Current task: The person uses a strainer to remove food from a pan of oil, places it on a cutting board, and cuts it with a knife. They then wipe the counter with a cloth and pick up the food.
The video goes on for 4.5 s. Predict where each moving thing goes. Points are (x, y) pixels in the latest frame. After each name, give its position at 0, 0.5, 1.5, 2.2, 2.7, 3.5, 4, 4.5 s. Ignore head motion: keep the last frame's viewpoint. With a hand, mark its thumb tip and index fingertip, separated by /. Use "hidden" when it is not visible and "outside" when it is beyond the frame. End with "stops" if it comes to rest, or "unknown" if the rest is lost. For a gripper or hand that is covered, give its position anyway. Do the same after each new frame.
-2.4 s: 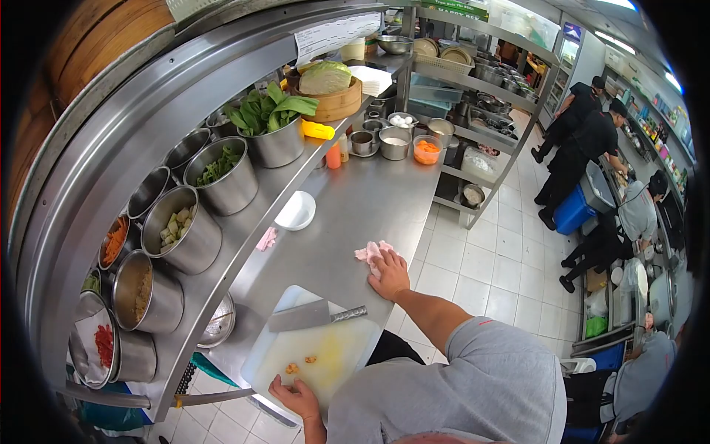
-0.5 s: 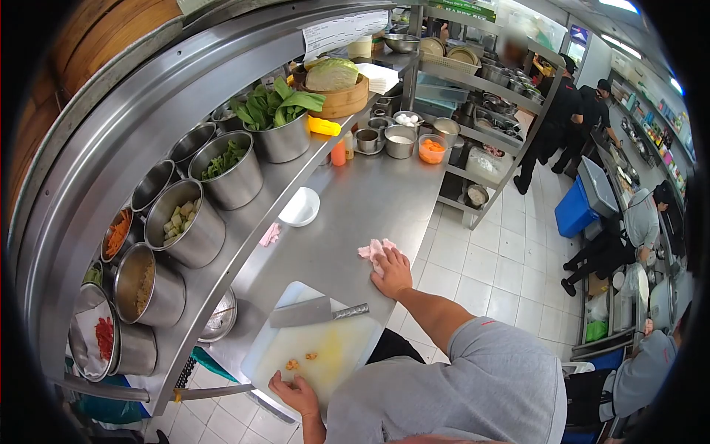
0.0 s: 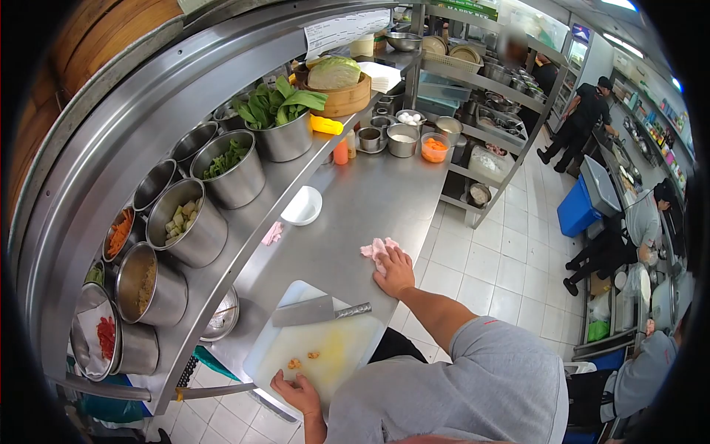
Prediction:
pink cloth: (377, 250) (377, 250) (377, 250) (377, 250) (377, 250) (376, 244) (389, 280) (336, 350)
left hand: (299, 378)/(280, 372) (299, 378)/(281, 371) (299, 378)/(280, 371) (299, 378)/(280, 372) (299, 378)/(280, 371) (299, 378)/(280, 371) (300, 376)/(280, 368) (338, 355)/(331, 347)

